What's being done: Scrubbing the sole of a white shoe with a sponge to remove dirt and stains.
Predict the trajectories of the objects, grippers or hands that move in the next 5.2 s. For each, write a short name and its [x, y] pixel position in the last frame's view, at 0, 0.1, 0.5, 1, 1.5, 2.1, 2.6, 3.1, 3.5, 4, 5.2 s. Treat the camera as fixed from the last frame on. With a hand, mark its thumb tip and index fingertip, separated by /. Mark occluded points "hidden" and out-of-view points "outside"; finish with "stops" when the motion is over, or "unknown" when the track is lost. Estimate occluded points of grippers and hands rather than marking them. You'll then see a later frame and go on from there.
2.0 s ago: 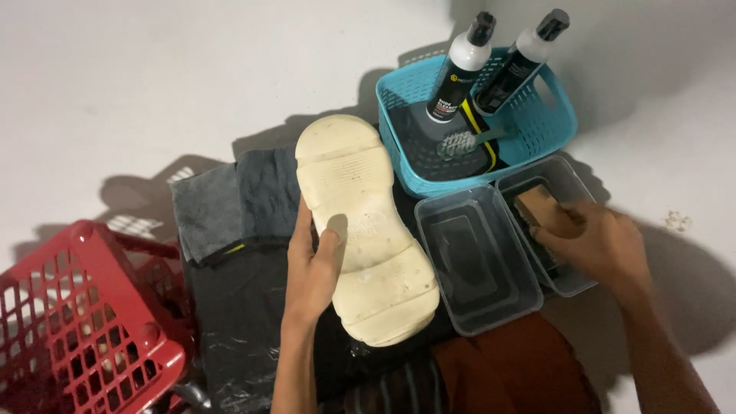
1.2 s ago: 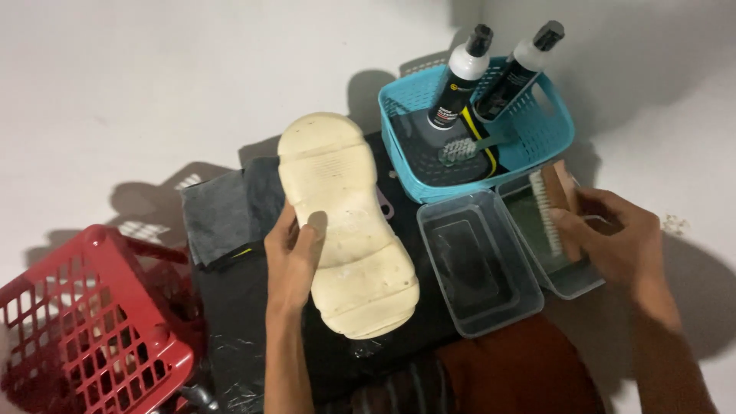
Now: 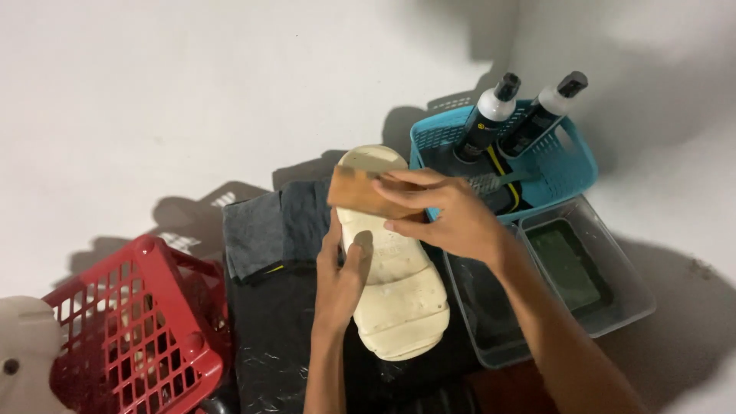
wooden block scrub brush: [375, 194] [389, 174] [371, 193] [372, 183] [375, 192] [375, 196] [370, 204] [379, 186] [400, 190] [372, 207] [411, 175]
left hand: [363, 238]/[343, 195] [363, 240]/[343, 198] [360, 245]/[340, 199] [365, 239]/[346, 193] [364, 248]/[341, 197] [367, 244]/[342, 198] [372, 244]/[342, 195] [368, 240]/[343, 200] [360, 245]/[339, 203] [359, 243]/[337, 200] [351, 245]/[328, 200]
right hand: [387, 223]/[374, 190] [394, 204]/[387, 171] [376, 219]/[364, 195] [382, 209]/[373, 182] [380, 214]/[378, 178] [389, 221]/[383, 180] [383, 237]/[377, 181] [386, 222]/[385, 176] [415, 221]/[412, 169] [381, 243]/[383, 191] [415, 213]/[408, 159]

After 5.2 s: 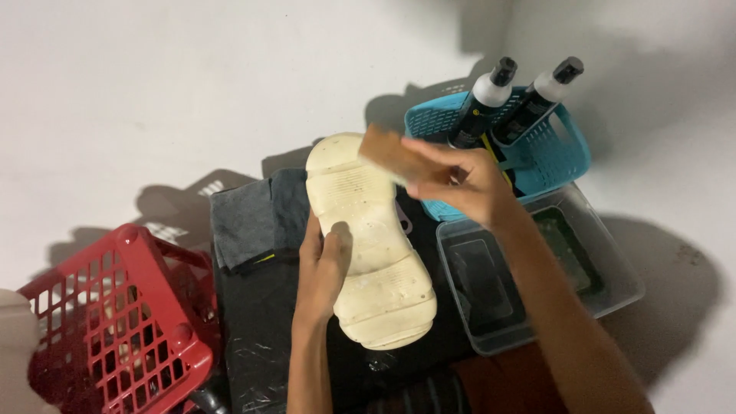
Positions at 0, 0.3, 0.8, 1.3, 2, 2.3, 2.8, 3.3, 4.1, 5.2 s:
cream-white foam clog: [369, 240] [367, 240] [340, 239] [341, 245] [337, 247] [332, 247] [334, 249] [339, 248] [344, 252] [344, 246]
wooden block scrub brush: [405, 160] [407, 155] [371, 211] [355, 254] [359, 335] [367, 322] [368, 330] [357, 339] [378, 295] [373, 309]
left hand: [344, 232]/[319, 186] [340, 235]/[315, 192] [308, 243]/[273, 207] [320, 241]/[317, 205] [315, 243]/[307, 220] [318, 234]/[310, 221] [321, 233]/[309, 216] [317, 236]/[310, 210] [322, 235]/[326, 211] [317, 236]/[307, 191]
right hand: [409, 199]/[402, 144] [413, 192]/[407, 136] [391, 246]/[370, 182] [370, 290]/[342, 233] [361, 355]/[337, 315] [366, 349]/[349, 304] [370, 356]/[351, 311] [367, 361]/[343, 318] [370, 319]/[369, 260] [364, 334]/[362, 275]

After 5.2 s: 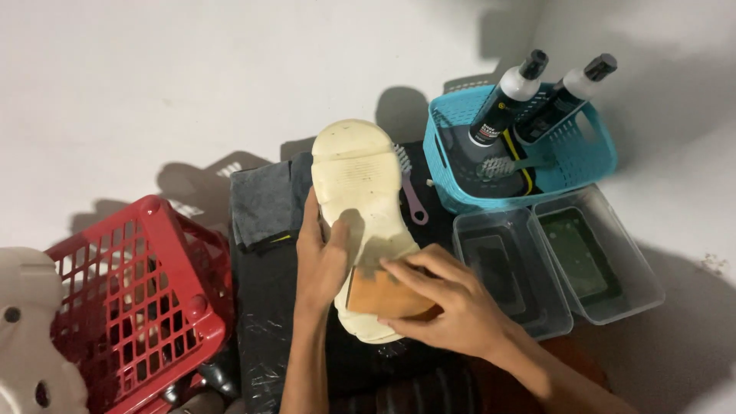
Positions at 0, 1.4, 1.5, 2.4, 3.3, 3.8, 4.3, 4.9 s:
cream-white foam clog: [367, 230] [366, 229] [367, 228] [377, 233] [381, 230] [386, 229] [382, 230] [389, 229]
wooden block scrub brush: [393, 293] [399, 342] [409, 306] [406, 202] [400, 177] [407, 162] [396, 150] [395, 174]
left hand: [341, 217]/[333, 173] [365, 220]/[346, 174] [366, 220]/[343, 174] [384, 242]/[329, 189] [379, 255]/[328, 186] [386, 253]/[338, 184] [381, 241]/[335, 167] [385, 240]/[337, 162]
right hand: [382, 318]/[384, 258] [407, 355]/[379, 326] [416, 327]/[390, 279] [401, 227]/[410, 172] [393, 201]/[404, 153] [399, 180]/[413, 146] [394, 188]/[402, 142] [404, 201]/[407, 157]

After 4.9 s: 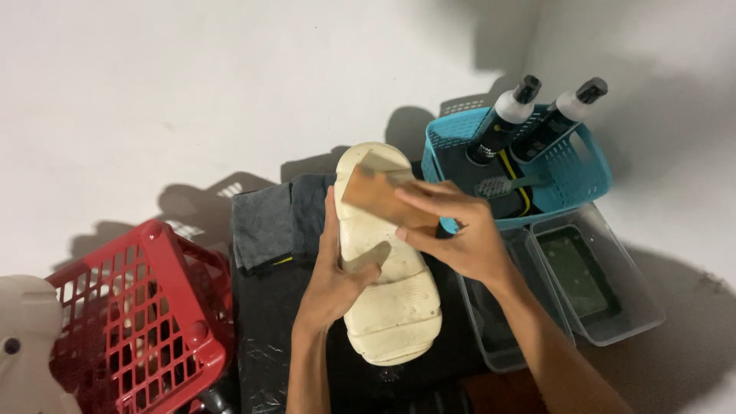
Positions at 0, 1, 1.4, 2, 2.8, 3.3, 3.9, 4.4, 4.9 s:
wooden block scrub brush: [391, 200] [386, 170] [370, 184] [404, 159] [408, 158] [397, 152] [392, 153] [400, 155] [409, 155]
right hand: [400, 226]/[402, 184] [389, 198]/[399, 163] [375, 206]/[377, 179] [402, 185]/[415, 154] [402, 183]/[417, 152] [391, 186]/[408, 151] [396, 191]/[420, 149] [404, 187]/[430, 148] [411, 192]/[430, 155]

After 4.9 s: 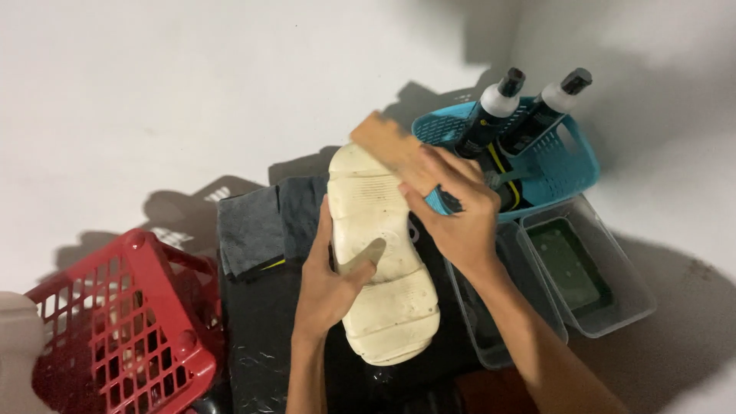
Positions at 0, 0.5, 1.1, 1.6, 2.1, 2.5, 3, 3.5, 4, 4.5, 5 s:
wooden block scrub brush: [397, 153] [383, 169] [355, 178] [404, 146] [400, 157] [405, 159] [397, 165] [401, 173] [385, 179] [395, 182] [383, 195]
left hand: [385, 264]/[330, 189] [373, 249]/[309, 190] [374, 246]/[320, 187] [367, 245]/[315, 192] [366, 246]/[314, 195] [368, 243]/[315, 192] [370, 245]/[316, 191] [371, 245]/[315, 192] [370, 245]/[315, 193] [372, 250]/[318, 194] [370, 252]/[316, 195]
right hand: [400, 191]/[418, 152] [395, 207]/[405, 169] [373, 208]/[381, 168] [401, 182]/[411, 153] [396, 197]/[408, 161] [399, 199]/[407, 166] [396, 208]/[405, 166] [409, 210]/[408, 173] [400, 209]/[396, 172] [404, 210]/[401, 176] [391, 227]/[395, 173]

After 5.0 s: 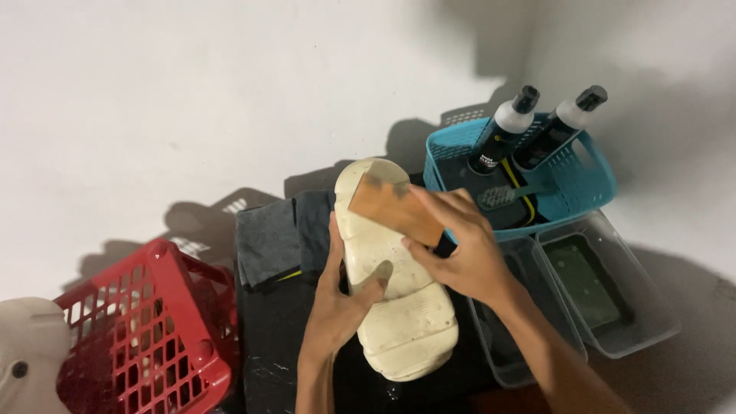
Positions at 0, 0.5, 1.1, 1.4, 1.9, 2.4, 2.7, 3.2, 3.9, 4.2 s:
wooden block scrub brush: [398, 210] [390, 257] [394, 251] [395, 248] [405, 215] [384, 238] [425, 198] [425, 201] [413, 212] [416, 209]
right hand: [405, 242]/[410, 189] [385, 275]/[380, 221] [391, 264]/[386, 240] [396, 275]/[382, 254] [395, 237]/[398, 197] [374, 260]/[378, 214] [408, 229]/[414, 185] [417, 224]/[419, 181] [412, 233]/[415, 187] [405, 239]/[405, 197]

